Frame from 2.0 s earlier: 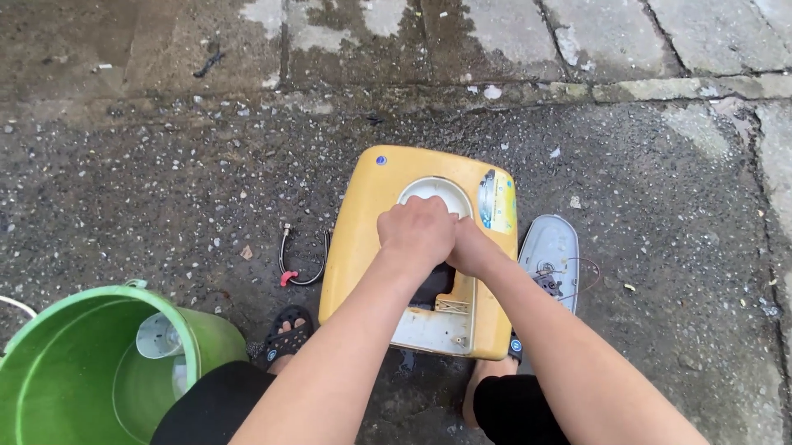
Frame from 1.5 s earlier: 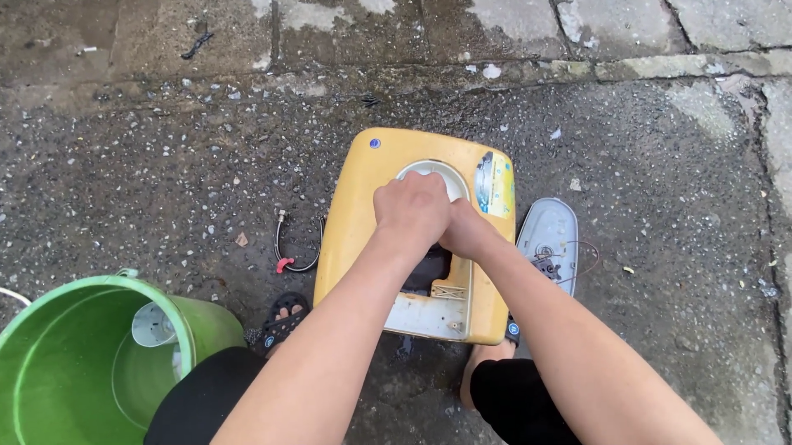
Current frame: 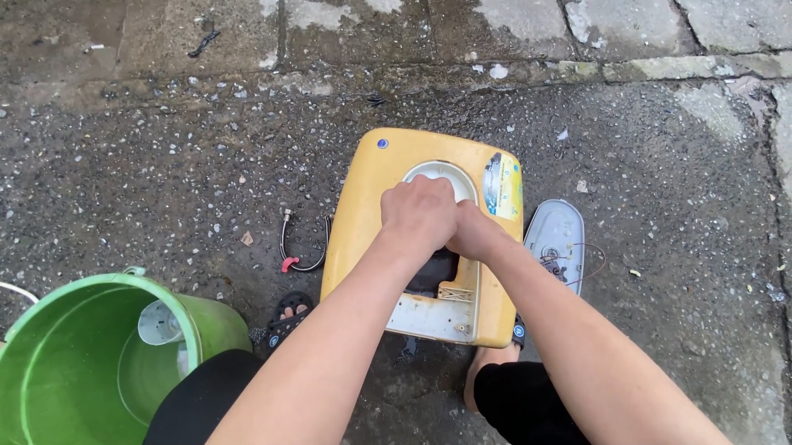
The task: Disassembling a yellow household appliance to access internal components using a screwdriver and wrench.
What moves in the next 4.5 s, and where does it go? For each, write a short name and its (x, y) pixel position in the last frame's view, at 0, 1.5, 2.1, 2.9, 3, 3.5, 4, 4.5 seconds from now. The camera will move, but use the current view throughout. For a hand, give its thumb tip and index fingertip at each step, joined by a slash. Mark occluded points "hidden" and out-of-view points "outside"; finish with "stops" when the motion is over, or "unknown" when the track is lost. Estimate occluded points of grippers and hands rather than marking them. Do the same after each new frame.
silver combination wrench: hidden hidden hidden (445, 148) (469, 144) (437, 213) (452, 228) (444, 234)
grey arch-shaped plastic cover: (554, 248) (554, 248) (554, 248) (554, 248) (554, 248) (554, 248) (556, 252) (624, 178)
dark maroon thermostat with wires: (553, 268) (553, 268) (553, 268) (553, 268) (553, 268) (553, 268) (551, 271) (632, 216)
left hand: (437, 199)/(436, 208) (441, 198)/(437, 212) (435, 199)/(436, 207) (439, 144)/(437, 176) (454, 140)/(458, 155) (399, 150)/(423, 170) (425, 157)/(446, 177) (424, 155)/(450, 177)
right hand: (435, 229)/(433, 221) (435, 225)/(430, 208) (427, 225)/(421, 205) (550, 172)/(550, 170) (573, 190)/(577, 216) (564, 282)/(565, 286) (543, 291)/(545, 291) (624, 247)/(620, 232)

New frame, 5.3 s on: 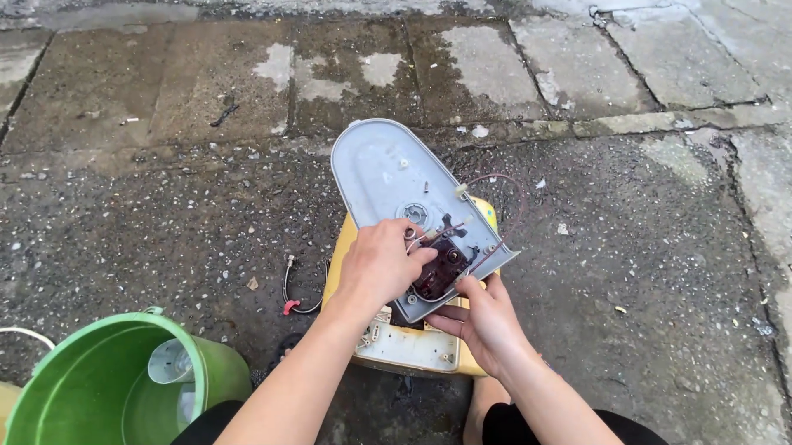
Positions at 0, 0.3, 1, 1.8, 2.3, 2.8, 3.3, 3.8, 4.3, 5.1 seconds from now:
silver combination wrench: (403, 236) (397, 243) (380, 260) (371, 295) (367, 311) (370, 300) (254, 244) (362, 250) (370, 223) (385, 242)
grey arch-shaped plastic cover: (408, 210) (415, 209) (466, 186) (543, 173) (540, 161) (504, 148) (453, 156) (413, 160) (445, 192) (409, 201)
dark maroon thermostat with wires: (439, 268) (448, 268) (423, 207) (415, 307) (424, 309) (423, 302) (413, 306) stops
small black three-armed bracket: (453, 227) (454, 227) (494, 211) (561, 204) (558, 194) (529, 182) (488, 185) (450, 185) (469, 236) (445, 252)
left hand: (433, 252)/(420, 236) (449, 261)/(429, 239) (406, 202)/(399, 180) (406, 298)/(398, 280) (412, 342)/(428, 287) (426, 331)/(424, 271) (297, 263)/(297, 266) (390, 213)/(383, 224) (395, 220)/(397, 227) (423, 241)/(426, 247)
right hand: (455, 283)/(460, 266) (459, 282)/(464, 262) (489, 256)/(489, 247) (544, 234)/(551, 239) (538, 229)/(539, 232) (516, 215)/(519, 219) (479, 230)/(485, 216) (448, 232)/(461, 226) (495, 206)/(491, 218) (452, 209)/(457, 219)

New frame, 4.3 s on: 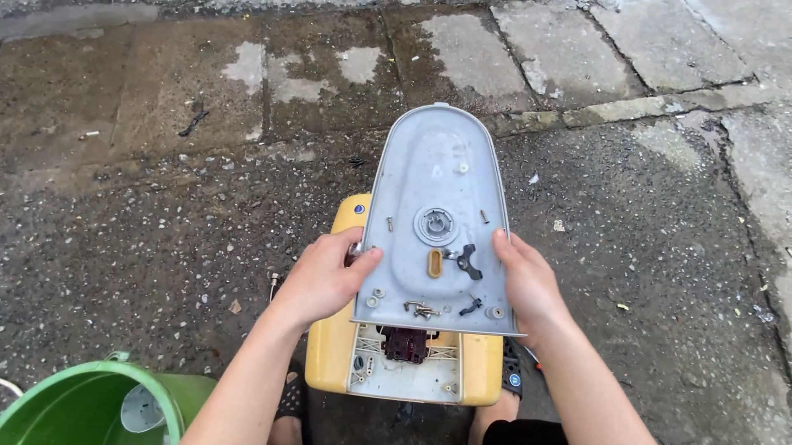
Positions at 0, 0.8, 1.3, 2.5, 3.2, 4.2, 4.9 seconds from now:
silver combination wrench: (351, 253) (370, 274) (336, 241) (354, 315) (389, 287) (392, 281) (365, 305)
grey arch-shaped plastic cover: (436, 220) (398, 228) (525, 176) (505, 174) (511, 173) stops
small black three-armed bracket: (465, 261) (439, 282) (368, 237) hidden hidden hidden hidden
small metal clip: hidden hidden (515, 211) (498, 207) (505, 206) (513, 209) (510, 210)
left hand: (380, 249)/(383, 255) (414, 271)/(417, 277) (353, 241)/(372, 229) (401, 365)/(395, 315) (408, 294)/(419, 280) (410, 293)/(409, 266) (388, 315)/(408, 309)
right hand: (493, 226)/(488, 235) (445, 233)/(450, 238) (578, 204)/(561, 203) (563, 204)/(539, 197) (568, 205)/(546, 201) stops

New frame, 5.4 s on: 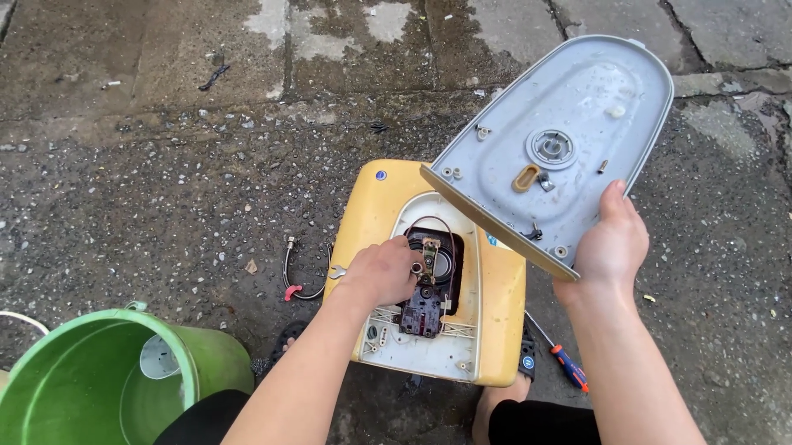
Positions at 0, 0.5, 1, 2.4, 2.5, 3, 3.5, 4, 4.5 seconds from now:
silver combination wrench: (376, 271) (293, 188) (332, 261) (362, 254) (371, 251) (385, 230) (386, 186) (374, 188) (353, 185)
grey arch-shaped plastic cover: (557, 143) (481, 167) (390, 222) (418, 211) (423, 204) (450, 180) (521, 155) (450, 175) (436, 181)
small metal clip: (546, 183) (490, 210) hidden (454, 241) (458, 233) (482, 212) (548, 191) (492, 204) (474, 208)
left hand: (409, 276)/(419, 268) (320, 182)/(326, 175) (393, 270)/(397, 255) (421, 260)/(422, 256) (423, 251)/(424, 249) (435, 242)/(438, 221) (418, 174)/(405, 167) (404, 191)/(395, 195) (380, 191)/(376, 189)
right hand: (626, 185)/(596, 179) (543, 190)/(527, 191) (433, 239)/(432, 228) (448, 240)/(456, 232) (453, 236)/(464, 229) (478, 215)/(485, 202) (544, 195)/(553, 180) (486, 209)/(504, 186) (482, 204)/(484, 211)

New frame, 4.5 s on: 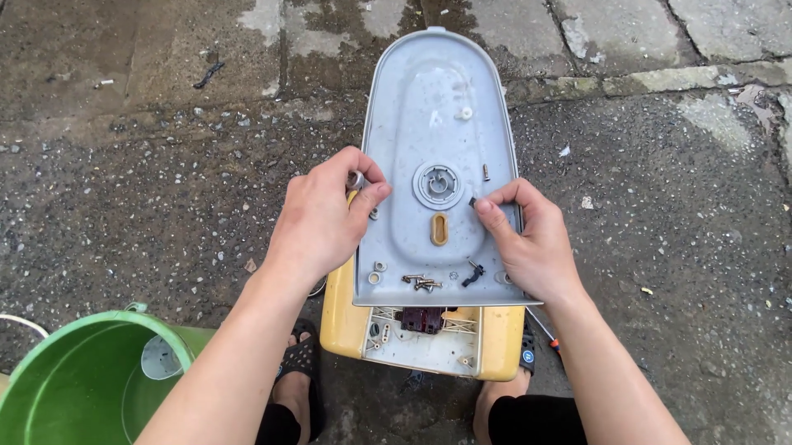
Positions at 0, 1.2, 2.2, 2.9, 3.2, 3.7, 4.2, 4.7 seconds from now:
silver combination wrench: (354, 180) (346, 160) (309, 144) (313, 155) (306, 144) (359, 173) (394, 195) (404, 233)
grey arch-shaped plastic cover: (438, 176) (434, 168) (410, 150) (409, 159) (408, 153) (451, 189) (482, 209) (461, 216)
small metal clip: (475, 203) (491, 209) hidden hidden hidden (570, 209) hidden hidden
left hand: (382, 186)/(378, 184) (371, 152)/(366, 154) (336, 132)/(338, 139) (338, 143)/(339, 149) (333, 134)/(336, 139) (386, 163)/(385, 165) (429, 185)/(417, 188) (436, 233)/(443, 218)
right hand: (484, 198)/(485, 205) (502, 208)/(487, 215) (515, 229)/(509, 229) (496, 231)/(498, 232) (507, 235)/(505, 246) (580, 189)/(559, 199) (549, 208)/(530, 215) (513, 226)/(511, 232)

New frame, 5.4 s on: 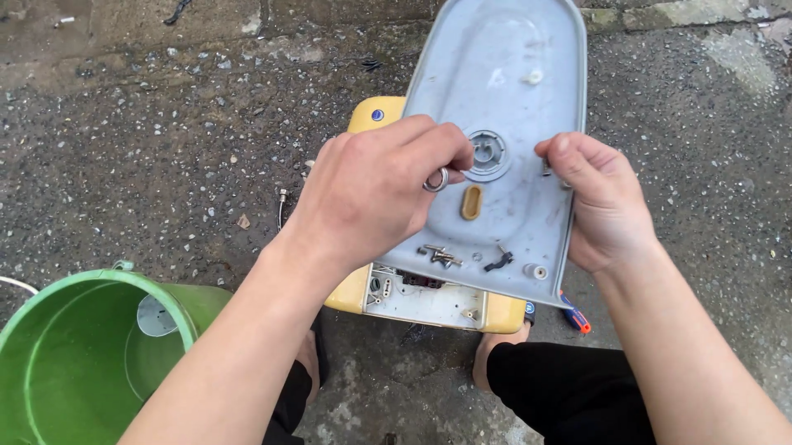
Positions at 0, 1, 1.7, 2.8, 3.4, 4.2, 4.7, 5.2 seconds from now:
silver combination wrench: (427, 180) (353, 193) (374, 187) (351, 163) (371, 171) (367, 196) (355, 245) (356, 235)
grey arch-shaped plastic cover: (488, 146) (435, 201) (433, 203) (443, 186) (440, 191) (453, 185) (455, 169) (468, 162)
left hand: (419, 177)/(452, 165) (420, 218)/(431, 211) (421, 186)/(416, 206) (423, 194)/(407, 160) (432, 189)/(427, 202) (427, 237)/(419, 211) (388, 270)/(389, 283) (411, 243)/(405, 258)
right hand: (554, 145)/(544, 153) (507, 196)/(504, 215) (472, 189)/(476, 214) (505, 172)/(493, 187) (477, 181)/(475, 201) (499, 174)/(493, 186) (515, 175)/(511, 182) (529, 155)/(516, 172)

